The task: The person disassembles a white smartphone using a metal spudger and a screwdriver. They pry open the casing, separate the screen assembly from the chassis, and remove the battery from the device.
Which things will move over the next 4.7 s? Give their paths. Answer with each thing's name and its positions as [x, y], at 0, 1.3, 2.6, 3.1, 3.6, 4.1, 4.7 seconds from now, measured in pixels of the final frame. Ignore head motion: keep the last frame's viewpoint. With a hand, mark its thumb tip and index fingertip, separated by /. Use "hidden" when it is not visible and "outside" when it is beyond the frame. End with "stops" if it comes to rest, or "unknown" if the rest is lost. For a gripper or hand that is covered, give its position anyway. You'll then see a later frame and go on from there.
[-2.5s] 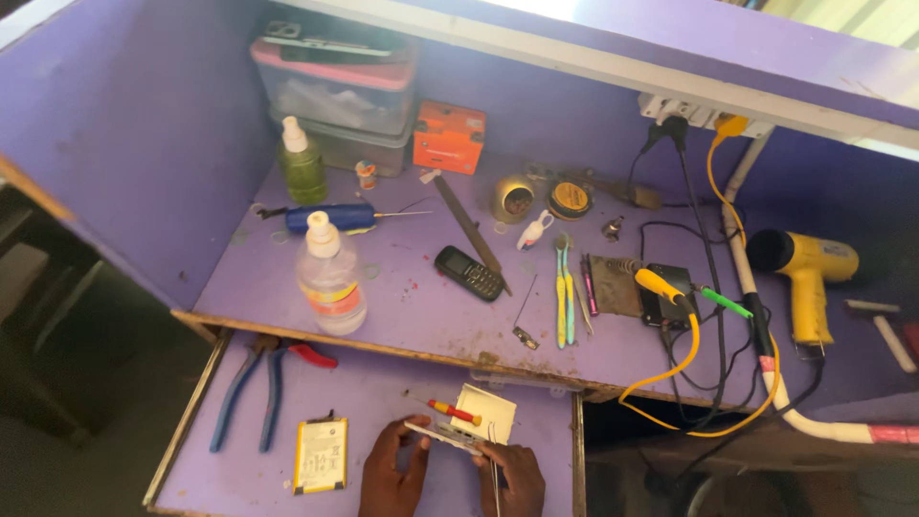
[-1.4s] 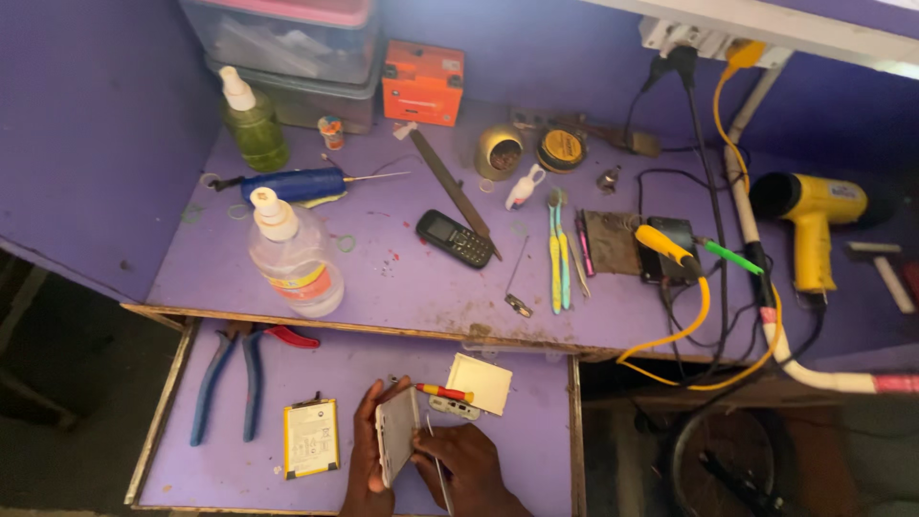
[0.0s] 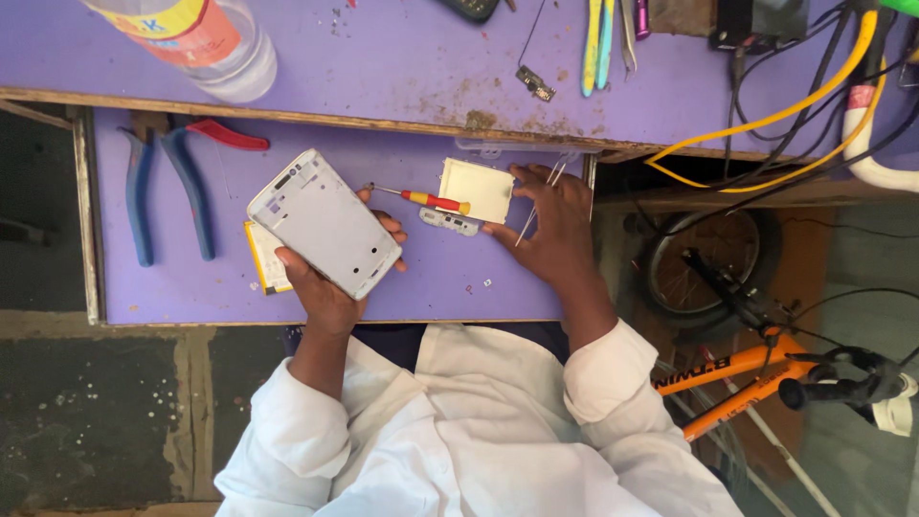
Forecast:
white smartphone chassis: [324, 224] [313, 219] [310, 222] [358, 209] [414, 208] [417, 207] [425, 207]
silver phone battery with white label: [475, 191] [501, 211] [477, 220] [420, 269] [430, 248] [433, 245] [432, 240]
metal tweezers: [543, 198] [564, 255] [550, 257] [492, 291] [507, 273] stops
left hand: [270, 255]/[361, 189] [260, 242]/[345, 187] [252, 246]/[347, 188] [333, 235]/[388, 176] [375, 214]/[409, 189] [373, 223]/[413, 199] [422, 237]/[425, 212]
right hand: [485, 231]/[517, 182] [525, 235]/[526, 249] [502, 248]/[529, 245] [459, 291]/[488, 271] [461, 270]/[492, 261] [467, 268]/[493, 260] [469, 262]/[494, 259]

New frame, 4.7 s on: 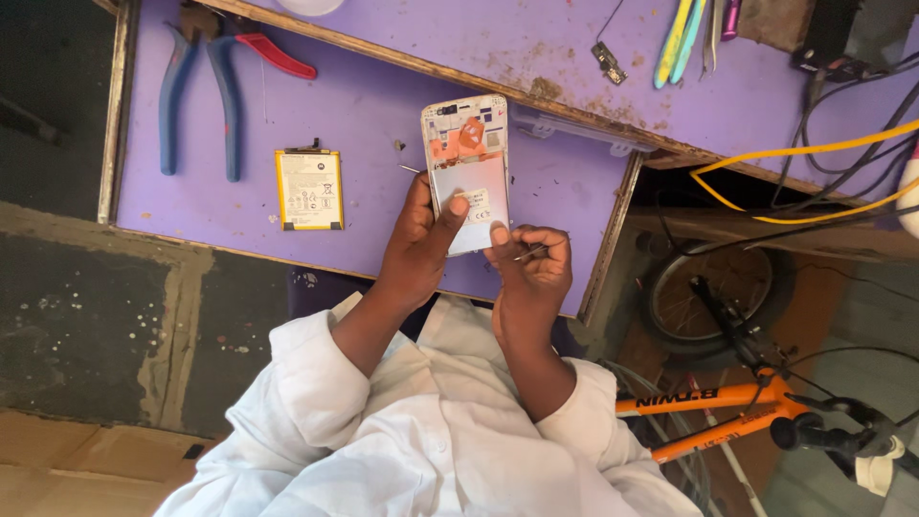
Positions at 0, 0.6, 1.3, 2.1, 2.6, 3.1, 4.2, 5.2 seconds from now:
white smartphone chassis: [467, 169] [466, 171] [467, 172] [468, 173] [468, 174] [468, 175] [457, 175] [392, 186]
silver phone battery with white label: [470, 204] [470, 202] [473, 205] [474, 206] [473, 207] [473, 205] [464, 201] [404, 209]
metal tweezers: [531, 253] [532, 251] [533, 251] [531, 254] [532, 253] [535, 252] [539, 258] [573, 225]
left hand: [461, 198]/[466, 174] [456, 197]/[467, 175] [453, 196]/[468, 177] [452, 198]/[467, 177] [454, 197]/[469, 180] [457, 198]/[470, 182] [456, 201]/[456, 179] [410, 214]/[397, 178]
right hand: [500, 236]/[524, 237] [501, 234]/[526, 234] [505, 235]/[526, 237] [506, 238]/[526, 240] [504, 237]/[526, 238] [499, 235]/[526, 239] [512, 234]/[531, 238] [542, 232]/[542, 208]

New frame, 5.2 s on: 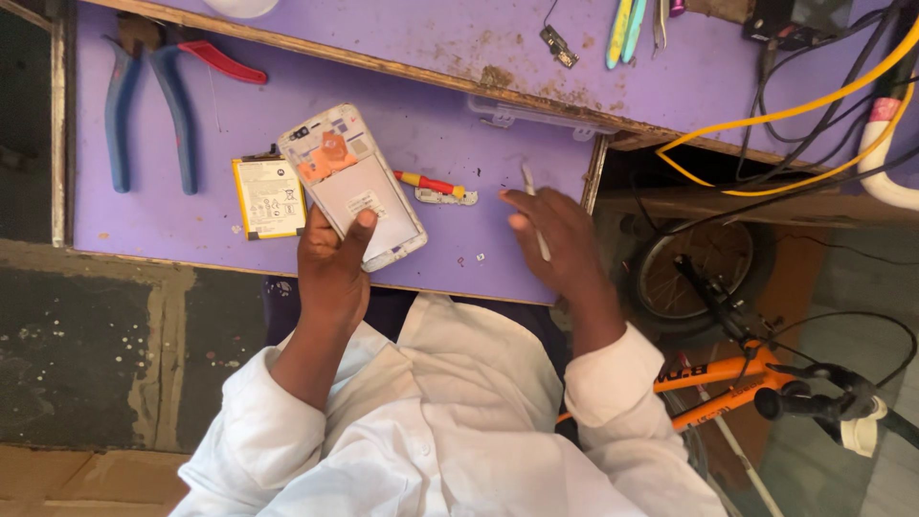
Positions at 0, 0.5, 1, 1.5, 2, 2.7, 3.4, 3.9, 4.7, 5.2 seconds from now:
white smartphone chassis: [352, 187] [333, 186] [378, 203] [365, 207] [354, 212] [309, 215] [360, 164] [373, 167] stops
silver phone battery with white label: [366, 210] [348, 207] [388, 226] [373, 227] [362, 233] [320, 237] [365, 185] [377, 187] stops
metal tweezers: [536, 213] [460, 177] [439, 189] stops
red and yellow screwdriver: [428, 184] [428, 184] [428, 184] [428, 184] [428, 184] [402, 188] outside outside outside outside
left hand: [371, 214]/[357, 178] [351, 210]/[337, 175] [383, 223]/[383, 204] [371, 224]/[376, 201] [361, 224]/[364, 206] [312, 228]/[308, 215] [365, 174]/[359, 164] [377, 183]/[370, 172] stops
right hand: [508, 222]/[507, 198] [462, 223]/[477, 193] [440, 228]/[451, 215] [455, 130]/[465, 115] [579, 127]/[586, 123] [385, 204]/[390, 186] [426, 24]/outside outside outside outside

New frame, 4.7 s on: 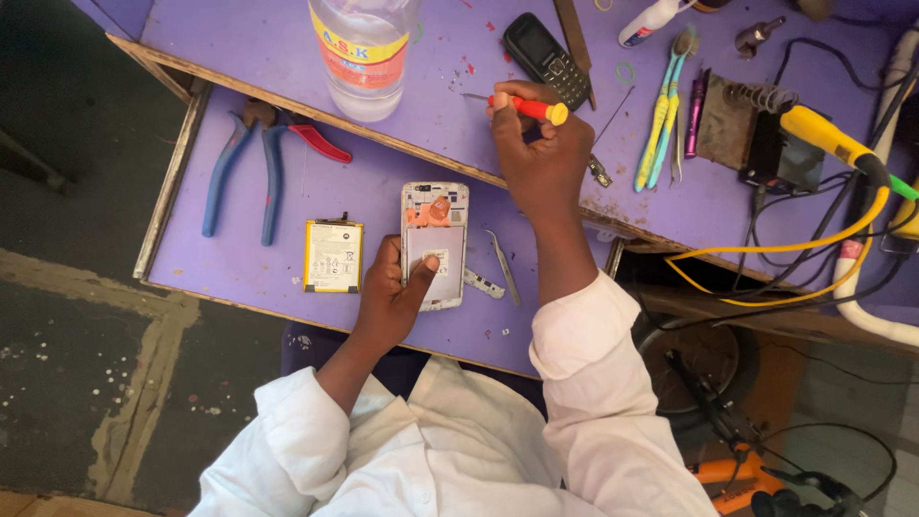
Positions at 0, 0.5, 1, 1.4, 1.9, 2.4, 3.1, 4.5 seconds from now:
white smartphone chassis: [434, 246] [432, 246] [425, 253] [488, 221] [526, 187] stops
silver phone battery with white label: [434, 263] [434, 264] [428, 270] [484, 242] [522, 207] stops
red and yellow screwdriver: [526, 106] [529, 109] [537, 107] [604, 137] [615, 165] [595, 167] stops
left hand: [435, 260]/[428, 249] [437, 257]/[431, 245] [429, 263]/[420, 249] [481, 232]/[477, 199] [522, 201]/[494, 139] [524, 198]/[491, 135] [523, 200]/[489, 135] [524, 201]/[495, 151]
right hand: [501, 101]/[502, 90] [505, 102]/[504, 92] [512, 100]/[509, 93] [589, 125]/[579, 118] [594, 157]/[583, 150] [569, 156]/[564, 152] stops

